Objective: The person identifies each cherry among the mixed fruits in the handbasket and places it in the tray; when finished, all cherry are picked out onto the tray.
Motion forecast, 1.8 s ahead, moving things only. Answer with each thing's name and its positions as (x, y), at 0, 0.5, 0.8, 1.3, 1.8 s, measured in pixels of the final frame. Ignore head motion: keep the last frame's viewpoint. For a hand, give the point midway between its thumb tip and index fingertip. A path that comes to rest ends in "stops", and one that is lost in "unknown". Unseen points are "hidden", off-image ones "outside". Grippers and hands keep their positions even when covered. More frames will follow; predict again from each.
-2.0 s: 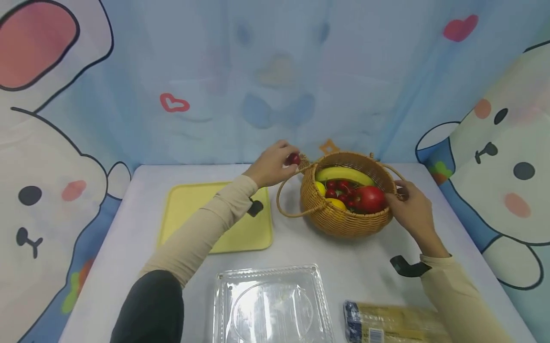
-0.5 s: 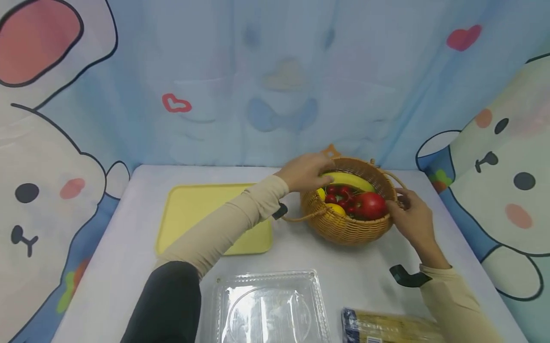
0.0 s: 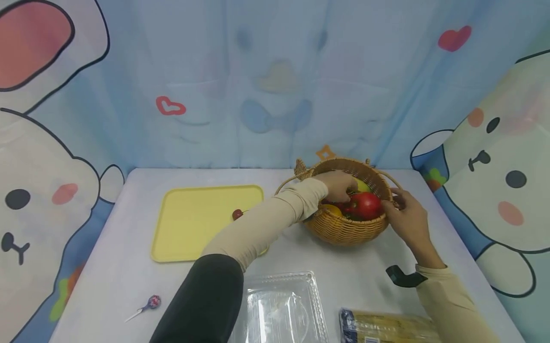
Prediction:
left hand: (366, 194) (358, 206) (361, 210) (364, 199) (348, 178)

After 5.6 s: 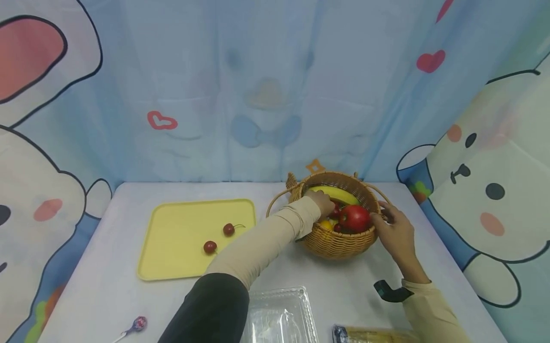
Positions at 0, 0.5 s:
left hand: (337, 216) (341, 204)

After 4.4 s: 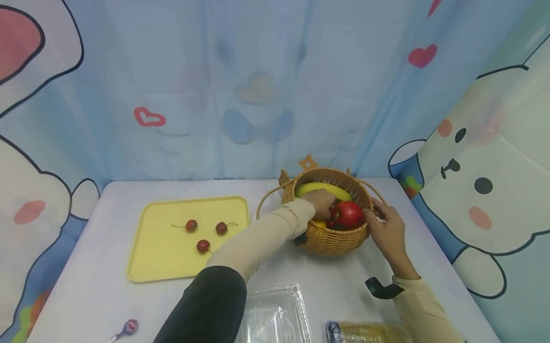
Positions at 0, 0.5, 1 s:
dark red cherry: hidden (335, 201) (309, 192)
left hand: (342, 213) (349, 203) (324, 194)

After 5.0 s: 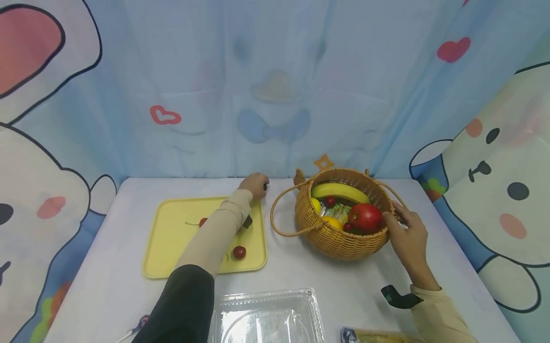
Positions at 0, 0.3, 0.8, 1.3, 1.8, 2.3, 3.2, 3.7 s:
dark red cherry: (265, 186) (263, 184) (251, 194) (220, 218) (197, 239) (201, 258) (200, 257) hidden
left hand: (281, 186) (280, 184) (272, 194) (244, 217) (221, 237) (223, 256) (265, 194) (345, 191)

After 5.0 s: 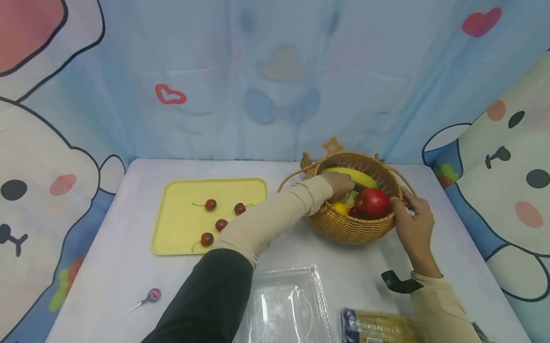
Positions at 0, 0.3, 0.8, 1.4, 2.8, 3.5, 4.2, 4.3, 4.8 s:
dark red cherry: hidden hidden (341, 177) (272, 174) hidden (229, 197) stops
left hand: (354, 196) (361, 188) (357, 180) (291, 176) (284, 175) (376, 208) (368, 214) (368, 213) (371, 208)

